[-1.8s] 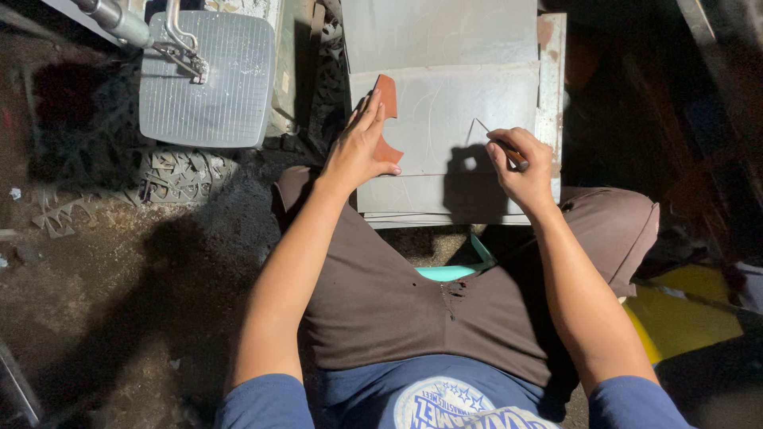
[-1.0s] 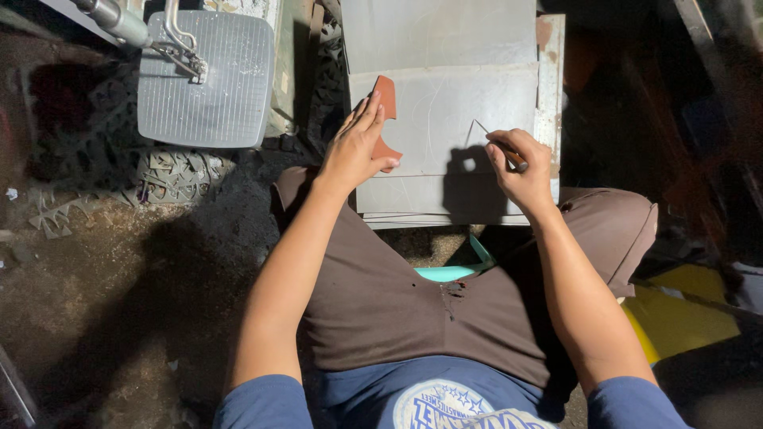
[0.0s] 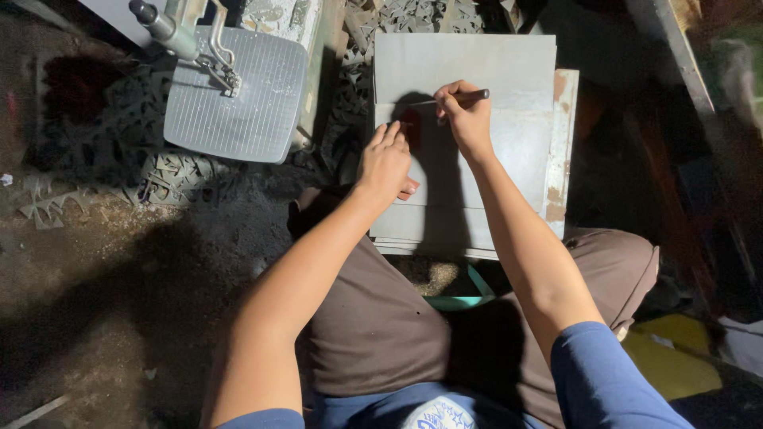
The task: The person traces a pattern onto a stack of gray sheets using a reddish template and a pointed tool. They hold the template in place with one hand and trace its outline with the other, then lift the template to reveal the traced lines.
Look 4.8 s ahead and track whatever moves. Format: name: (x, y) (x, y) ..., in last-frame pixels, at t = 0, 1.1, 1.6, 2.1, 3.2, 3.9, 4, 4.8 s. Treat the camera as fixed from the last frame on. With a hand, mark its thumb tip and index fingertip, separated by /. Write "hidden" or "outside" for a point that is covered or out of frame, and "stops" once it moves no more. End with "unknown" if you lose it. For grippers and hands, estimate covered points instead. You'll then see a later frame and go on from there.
wooden-handled awl: (453, 98) (451, 103) (450, 104) (458, 124) (450, 164) (442, 172) (434, 179) (447, 153)
right hand: (442, 93)/(440, 98) (439, 94)/(437, 105) (438, 95)/(437, 107) (448, 114)/(446, 126) (442, 154)/(438, 161) (436, 161)/(436, 166) (429, 166)/(432, 171) (432, 144)/(432, 155)

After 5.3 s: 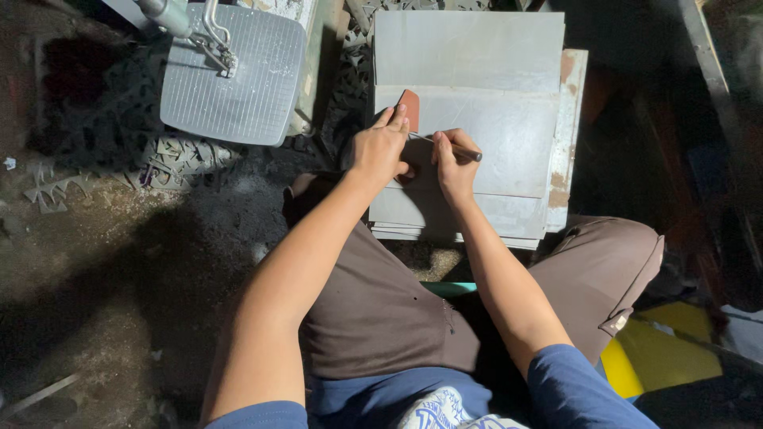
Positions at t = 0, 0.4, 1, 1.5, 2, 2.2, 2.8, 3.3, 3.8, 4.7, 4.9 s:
wooden-handled awl: (448, 145) (449, 150) (450, 153) (442, 153) (433, 168) (440, 161) (457, 157) (462, 166) (453, 173) (450, 171) (454, 167)
right hand: (439, 133)/(437, 145) (441, 137)/(438, 149) (445, 139)/(443, 153) (436, 138)/(433, 148) (423, 153)/(420, 164) (430, 150)/(430, 164) (442, 151)/(443, 161) (451, 157)/(453, 170) (438, 168)/(442, 179) (437, 164)/(439, 176) (442, 157)/(445, 171)

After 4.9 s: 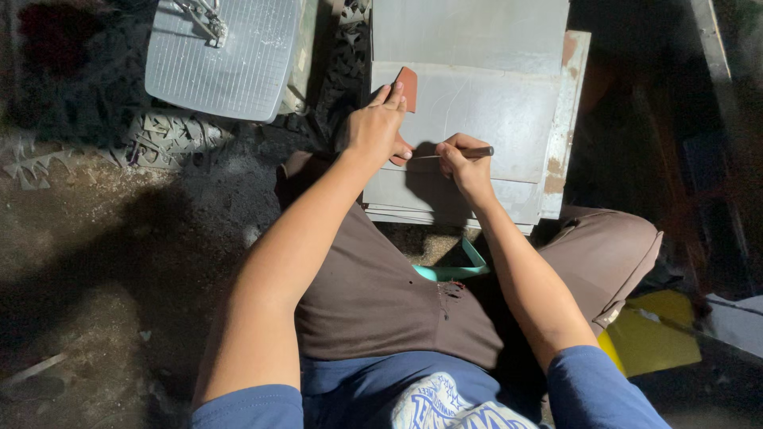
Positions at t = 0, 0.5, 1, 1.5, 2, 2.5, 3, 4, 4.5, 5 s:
reddish template: (403, 106) (403, 105) (403, 103) (394, 107) (388, 119) (389, 122) (385, 116) (391, 132) (395, 129) (399, 126)
wooden-handled awl: (454, 154) (461, 149) (463, 148) (536, 119) (510, 52) (335, 125) (348, 143) (360, 116) (375, 68) (384, 61)
left hand: (405, 156)/(401, 97) (404, 157)/(401, 99) (403, 153)/(398, 98) (404, 128)/(412, 128) (418, 114)/(410, 104) (411, 126)/(405, 123) (409, 131)/(404, 121) (403, 145)/(405, 122) (399, 153)/(405, 122) (400, 156)/(405, 121)
right hand: (442, 143)/(444, 158) (452, 138)/(451, 150) (453, 138)/(454, 150) (507, 106)/(505, 109) (493, 51)/(490, 41) (340, 148)/(350, 128) (351, 155)/(353, 137) (353, 126)/(362, 111) (367, 78)/(379, 73) (375, 68)/(390, 64)

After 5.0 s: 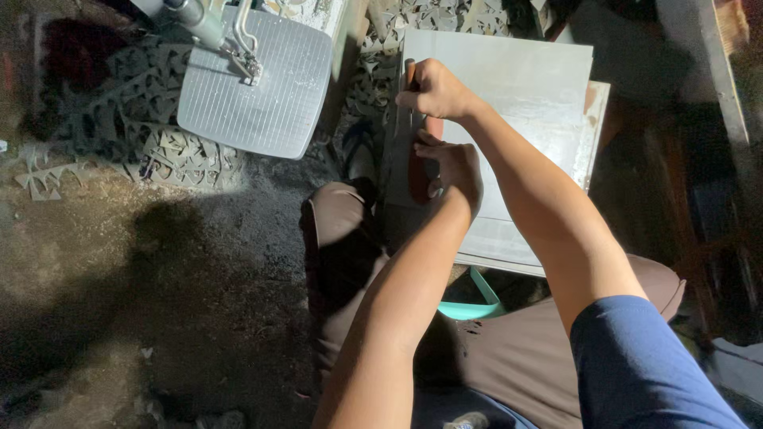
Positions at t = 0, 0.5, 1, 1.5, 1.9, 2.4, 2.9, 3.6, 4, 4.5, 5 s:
reddish template: (421, 157) (424, 161) (425, 164) (432, 164) (420, 145) (497, 180) (488, 151) (440, 148) (416, 136) (421, 128) (420, 75)
wooden-handled awl: (411, 95) (443, 70) (448, 71) (469, 61) (628, 134) (649, 185) (681, 188) (636, 207) (592, 191) (596, 190) (595, 129)
gray sheet: (486, 162) (486, 162) (486, 162) (486, 162) (486, 162) (486, 162) (486, 162) (486, 162) (501, 158) (512, 151) (509, 86)
left hand: (421, 186)/(427, 152) (429, 188)/(432, 162) (422, 188)/(431, 137) (431, 191)/(438, 142) (431, 164)/(429, 153) (495, 223)/(495, 190) (490, 194)/(489, 159) (445, 156)/(422, 111) (416, 148)/(402, 132) (420, 140)/(406, 123) (417, 86)/(407, 67)
right hand: (402, 101)/(417, 98) (431, 74)/(454, 78) (439, 72)/(464, 78) (456, 58)/(474, 67) (601, 135)/(604, 148) (646, 168)/(651, 186) (678, 172)/(679, 187) (637, 195)/(630, 192) (560, 193)/(577, 182) (565, 186)/(582, 179) (567, 131)/(586, 112)

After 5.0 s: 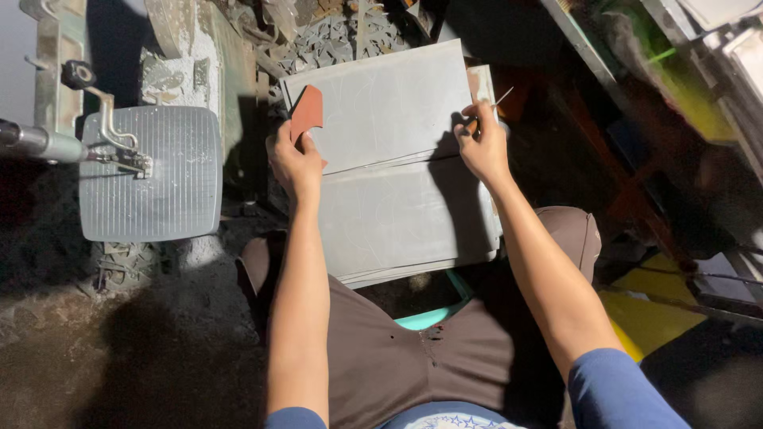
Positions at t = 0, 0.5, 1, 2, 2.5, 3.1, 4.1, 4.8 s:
reddish template: (305, 123) (305, 122) (394, 185) (495, 196) (499, 159) (494, 185) (539, 170) (525, 167)
wooden-handled awl: (483, 116) (496, 128) (528, 178) (515, 193) hidden hidden (562, 174) (543, 181)
gray sheet: (381, 108) (381, 105) (410, 100) stops
gray sheet: hidden hidden hidden hidden outside outside (435, 180) (421, 195)
left hand: (307, 134)/(290, 121) (304, 131)/(294, 122) (391, 181)/(390, 174) (570, 164)/(578, 138) outside outside (343, 149)/(339, 176) (347, 191)/(326, 175)
right hand: (458, 126)/(468, 103) (473, 135)/(485, 112) (497, 194)/(499, 177) (483, 208)/(503, 173) (492, 200)/(503, 182) (484, 210)/(503, 171) (528, 181)/(540, 163) (515, 175)/(524, 161)

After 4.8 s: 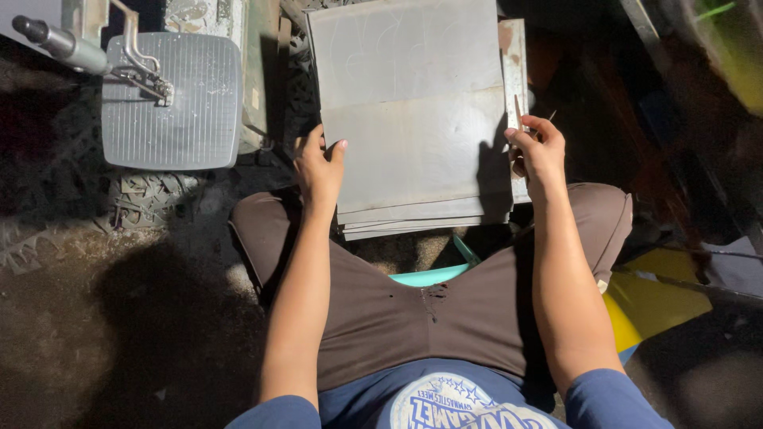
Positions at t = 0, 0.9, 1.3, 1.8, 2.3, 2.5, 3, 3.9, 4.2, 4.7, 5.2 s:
reddish template: (519, 125) (409, 131) (468, 122) (487, 148) (498, 153) stops
wooden-handled awl: (535, 139) (545, 118) (544, 127) (573, 112) (609, 94) (610, 109) (578, 115) (552, 114) (541, 110) stops
left hand: (344, 144)/(323, 127) (416, 132)/(407, 123) (471, 147)/(465, 106) (478, 154)/(477, 138) (495, 183)/(496, 122) (494, 183)/(493, 121) (493, 182)/(492, 122) (491, 176)/(486, 122) stops
right hand: (508, 133)/(518, 120) (513, 139)/(519, 110) (519, 151)/(520, 135) (541, 155)/(568, 88) (615, 81)/(591, 85) (604, 95)/(598, 103) (568, 105)/(568, 107) (542, 103)/(541, 109) (533, 101)/(531, 105) stops

